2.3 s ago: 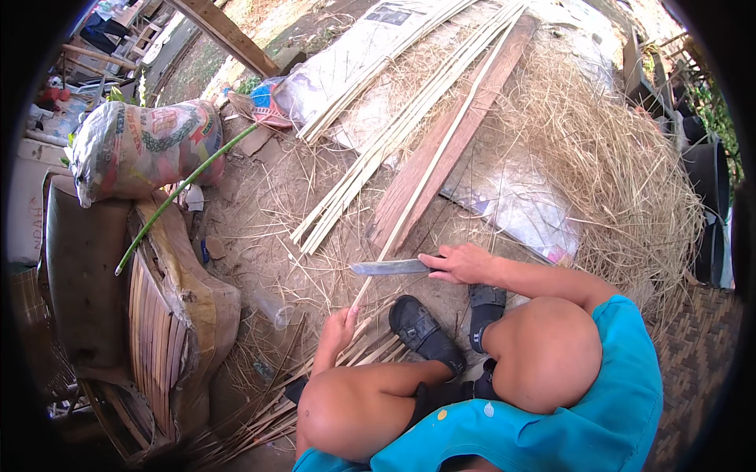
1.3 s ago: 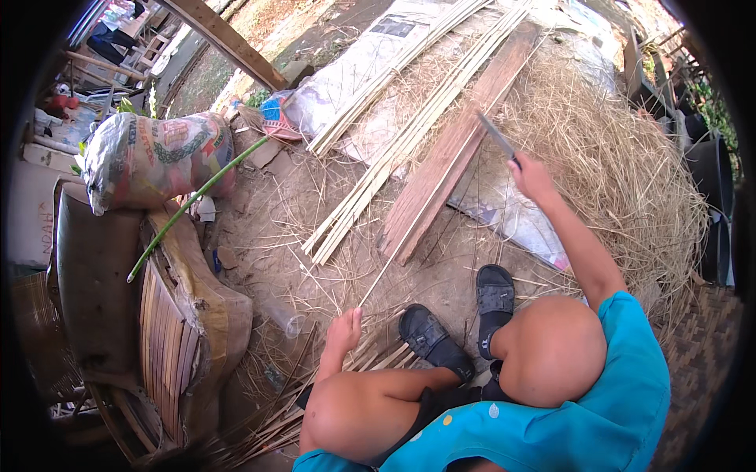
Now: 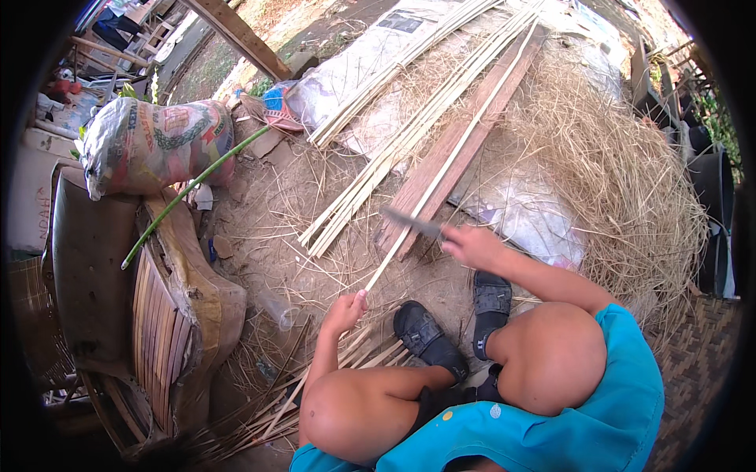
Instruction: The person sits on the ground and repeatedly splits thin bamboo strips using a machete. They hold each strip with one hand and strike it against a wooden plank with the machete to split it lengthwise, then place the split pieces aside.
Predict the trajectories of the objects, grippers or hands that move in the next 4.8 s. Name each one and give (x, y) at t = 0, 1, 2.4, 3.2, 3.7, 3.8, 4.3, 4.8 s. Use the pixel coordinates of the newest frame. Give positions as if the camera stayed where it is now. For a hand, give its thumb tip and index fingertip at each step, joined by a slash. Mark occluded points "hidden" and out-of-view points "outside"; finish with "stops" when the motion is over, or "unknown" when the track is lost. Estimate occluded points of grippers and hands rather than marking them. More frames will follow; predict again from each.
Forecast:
machete with dark handle: (423, 227) (450, 189) (497, 127) (450, 179) (417, 251) (486, 155) (526, 125) (531, 124)
thin bamboo strip: (439, 177) (439, 194) (407, 220) (409, 213) (415, 220) (395, 241) (379, 256) (381, 260)
left hand: (359, 293)/(358, 312) (356, 299)/(356, 312) (331, 339)/(329, 352) (360, 281)/(362, 297) (369, 273)/(369, 287) (356, 284)/(358, 298) (340, 303)/(339, 313) (366, 282)/(359, 289)
right hand: (466, 219)/(466, 206) (484, 187)/(487, 177) (506, 144)/(513, 142) (468, 202)/(471, 191) (473, 195)/(478, 186) (492, 176)/(496, 169) (533, 148)/(537, 145) (524, 144)/(530, 141)

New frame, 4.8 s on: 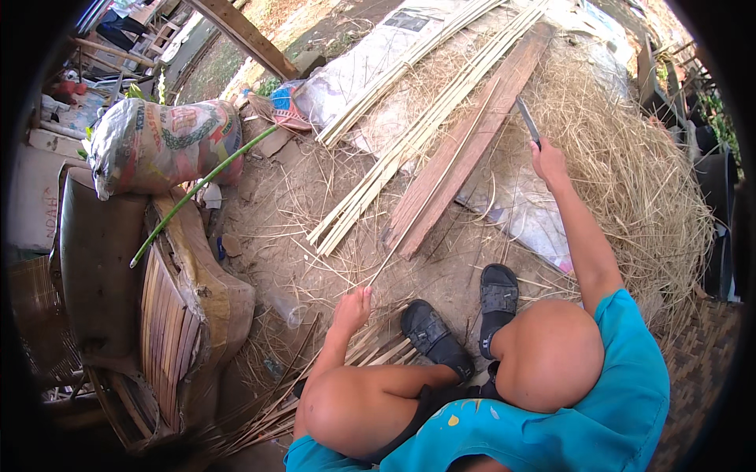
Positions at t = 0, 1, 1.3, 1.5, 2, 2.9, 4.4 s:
machete with dark handle: (530, 125) (522, 132) (406, 270) (501, 153) (472, 183) (484, 160) (467, 194)
thin bamboo strip: (385, 262) (364, 297) (377, 272) (369, 282) (344, 321) (360, 316) (310, 370)
left hand: (370, 283)/(363, 291) (334, 334)/(335, 347) (378, 274)/(370, 281) (369, 289)/(360, 295) (343, 318)/(342, 336) (377, 285)/(372, 292) (351, 302)/(358, 320)
right hand: (525, 145)/(530, 142) (523, 149)/(530, 146) (441, 269)/(438, 250) (511, 175)/(516, 169) (480, 212)/(485, 197) (493, 179)/(498, 174) (484, 212)/(488, 201)

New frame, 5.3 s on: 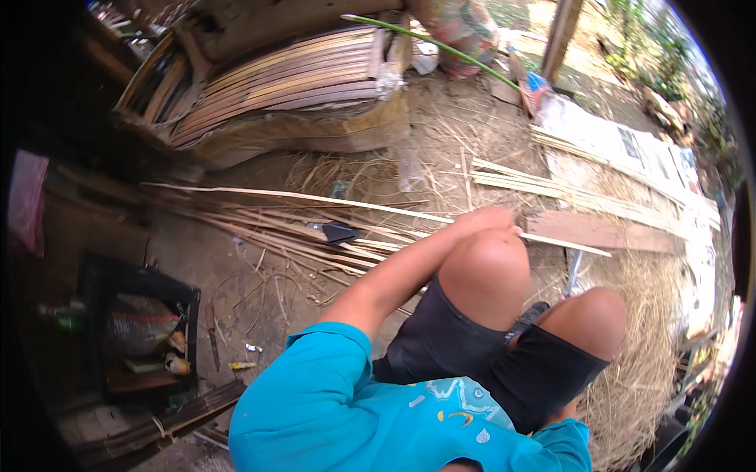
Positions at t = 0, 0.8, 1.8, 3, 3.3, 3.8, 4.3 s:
machete with dark handle: (574, 271) (576, 294) (576, 294) (576, 294) (576, 294) (568, 283) (576, 283)
left hand: (518, 234)/(502, 235) (505, 171)/(510, 157) (542, 254)/(549, 242) (575, 257)/(580, 233) (601, 220)/(600, 193) (531, 244)/(546, 206) (520, 258)/(536, 220)
right hand: (561, 320)/(558, 318) (453, 463)/(450, 462) (469, 456)/(463, 455) (605, 335)/(601, 336) (580, 307)/(583, 301) (539, 322)/(560, 307) (548, 313)/(556, 315)

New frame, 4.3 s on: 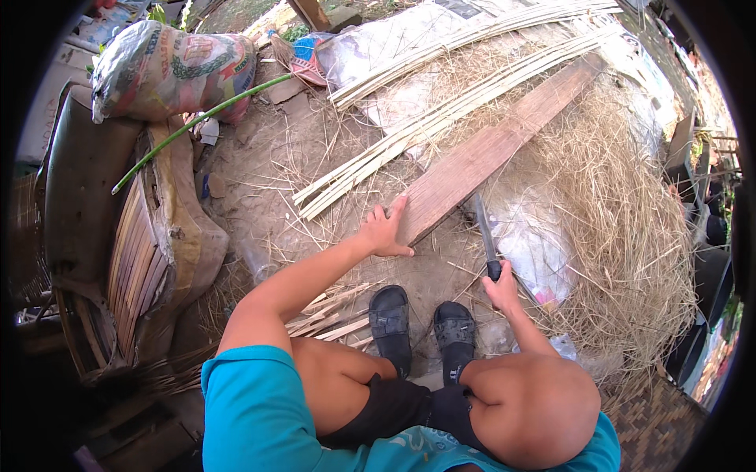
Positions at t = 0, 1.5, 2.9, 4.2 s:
machete with dark handle: (487, 238) (457, 236) (467, 182) hidden
thin bamboo strip: hidden (502, 83) (515, 139) (508, 143)
left hand: (408, 249)/(399, 194) (382, 160)/(381, 158) (501, 152)/(501, 148) (504, 140)/(498, 150)
right hand: (484, 274)/(498, 264) (449, 278)/(463, 265) (471, 233)/(475, 219) (424, 303)/(419, 295)

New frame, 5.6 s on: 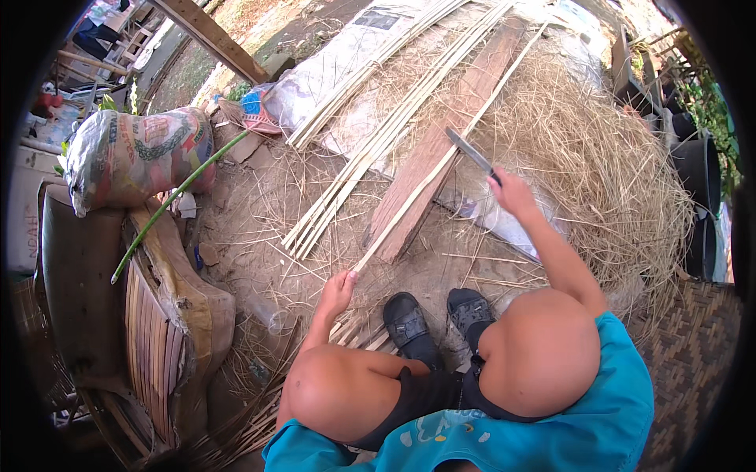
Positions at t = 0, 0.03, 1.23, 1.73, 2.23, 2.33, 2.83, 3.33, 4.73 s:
machete with dark handle: (475, 156) (478, 155) (484, 142) (516, 129) (411, 205) (391, 257) (527, 136) (492, 132) (386, 240)
thin bamboo strip: (458, 144) (457, 147) (451, 142) (459, 152) (438, 157) (432, 159) (437, 169) (426, 167) (418, 174)
left hand: (357, 273)/(356, 281) (355, 275)/(355, 283) (359, 275)/(357, 290) (355, 287)/(349, 296) (337, 296)/(332, 314) (342, 290)/(340, 304) (338, 302)/(335, 310) (344, 301)/(341, 312) (341, 297)/(335, 310)
right hand: (474, 197)/(478, 189) (491, 176)/(497, 170) (492, 163)/(498, 157) (514, 146)/(521, 148) (433, 228)/(435, 215) (430, 235)/(429, 220) (528, 151)/(533, 154) (498, 155)/(504, 155) (415, 256)/(416, 242)

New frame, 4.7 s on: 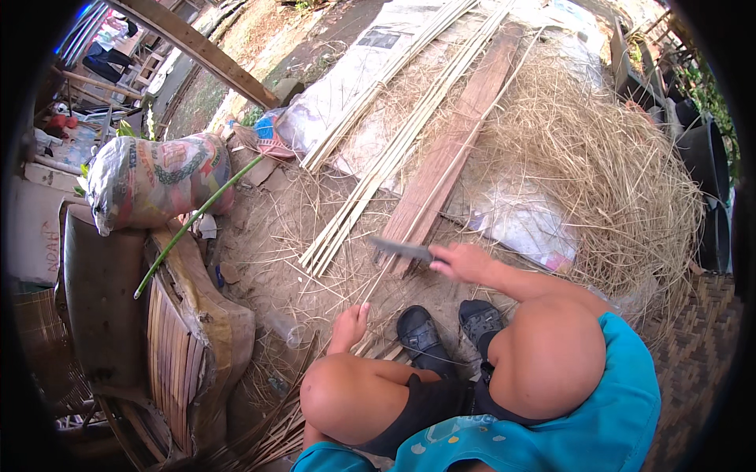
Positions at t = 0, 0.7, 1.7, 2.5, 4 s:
machete with dark handle: (408, 250) (430, 226) (551, 144) (545, 122) (408, 279)
thin bamboo strip: (439, 185) (440, 186) (441, 199) (414, 240) (405, 246)
left hand: (365, 304)/(358, 317) (372, 288)/(373, 300) (367, 303)/(362, 306) (352, 341)/(347, 341) (358, 316)/(359, 328)
right hand: (435, 266)/(436, 252) (449, 246)/(451, 232) (540, 162)/(546, 162) (540, 139)/(547, 141) (445, 266)/(448, 252)

